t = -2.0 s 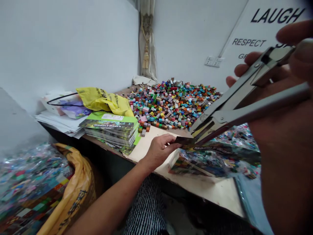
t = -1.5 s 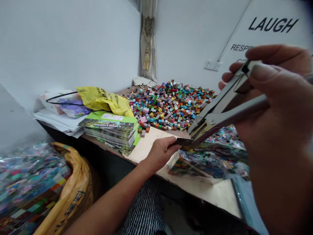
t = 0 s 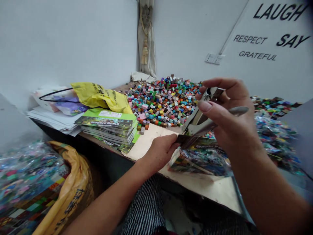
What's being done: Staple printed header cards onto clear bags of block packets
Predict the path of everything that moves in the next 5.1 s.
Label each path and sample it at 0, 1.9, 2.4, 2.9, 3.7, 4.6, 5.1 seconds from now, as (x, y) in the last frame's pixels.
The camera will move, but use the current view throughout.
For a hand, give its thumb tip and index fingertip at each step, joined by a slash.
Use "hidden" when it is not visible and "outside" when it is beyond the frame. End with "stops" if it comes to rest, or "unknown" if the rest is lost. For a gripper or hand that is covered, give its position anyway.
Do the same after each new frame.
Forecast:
silver plier stapler: (202, 120) hidden hidden hidden (195, 110) (200, 118) (206, 118)
clear bag of blocks with printed header card: (203, 157) (215, 157) (222, 162) (215, 159) (201, 158) stops
left hand: (178, 144)/(174, 149) (180, 138)/(182, 136) (184, 138)/(183, 139) (180, 140)/(181, 142) (177, 142)/(176, 145) (179, 141)/(176, 146) (181, 141)/(180, 141)

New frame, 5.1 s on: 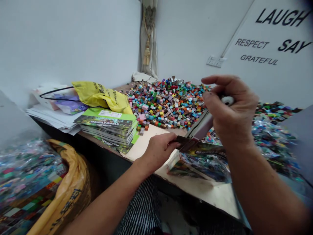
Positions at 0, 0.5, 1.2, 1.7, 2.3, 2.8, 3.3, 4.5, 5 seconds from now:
silver plier stapler: (205, 123) (214, 116) (212, 121) (233, 113) outside outside outside outside outside
clear bag of blocks with printed header card: (202, 161) (205, 161) (205, 160) (210, 161) (209, 158) (210, 156) (204, 155) (202, 149) (202, 149)
left hand: (180, 144)/(179, 143) (217, 137)/(212, 123) (215, 136)/(206, 121) (186, 147)/(182, 136) (185, 140)/(180, 141) (244, 150)/(259, 133) (263, 149)/(256, 151) outside outside
right hand: (204, 95)/(202, 84) (207, 94)/(208, 80) (209, 87)/(200, 86) (272, 86)/(308, 54) unknown

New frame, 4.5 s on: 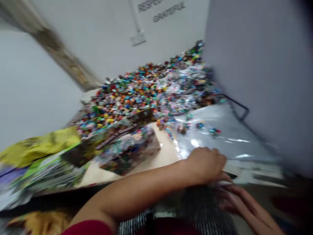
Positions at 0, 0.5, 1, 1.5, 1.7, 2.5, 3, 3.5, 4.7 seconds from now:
silver plier stapler: (247, 174) outside (230, 208) (225, 215) (220, 220) (205, 207) (196, 221) outside outside
left hand: (233, 178)/(220, 162) outside (218, 208)/(235, 208) (222, 229)/(235, 221) (212, 223)/(234, 219) (204, 211)/(217, 207) outside/(215, 206) outside outside
right hand: (226, 191)/(220, 187) (260, 233)/(260, 218) outside/(237, 208) outside/(235, 213) outside/(226, 210) (227, 223)/(220, 198) outside/(205, 201) outside outside

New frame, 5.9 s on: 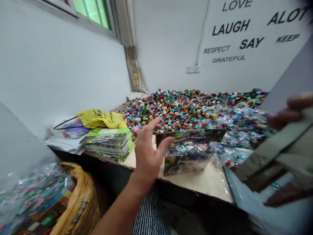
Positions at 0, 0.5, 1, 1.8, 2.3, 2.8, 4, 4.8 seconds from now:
silver plier stapler: (240, 162) (180, 102) (177, 103) (176, 105) (164, 113) (164, 122) (165, 120) (165, 115)
clear bag of blocks with printed header card: (188, 150) (192, 154) (195, 152) (197, 154) (194, 154) (191, 154) (183, 151) (187, 152)
left hand: (174, 138)/(163, 120) (162, 144)/(165, 144) (168, 147)/(167, 145) (167, 147)/(167, 147) (166, 148)/(166, 148) (161, 149)/(163, 149) (163, 130)/(158, 123) (176, 130)/(170, 121)

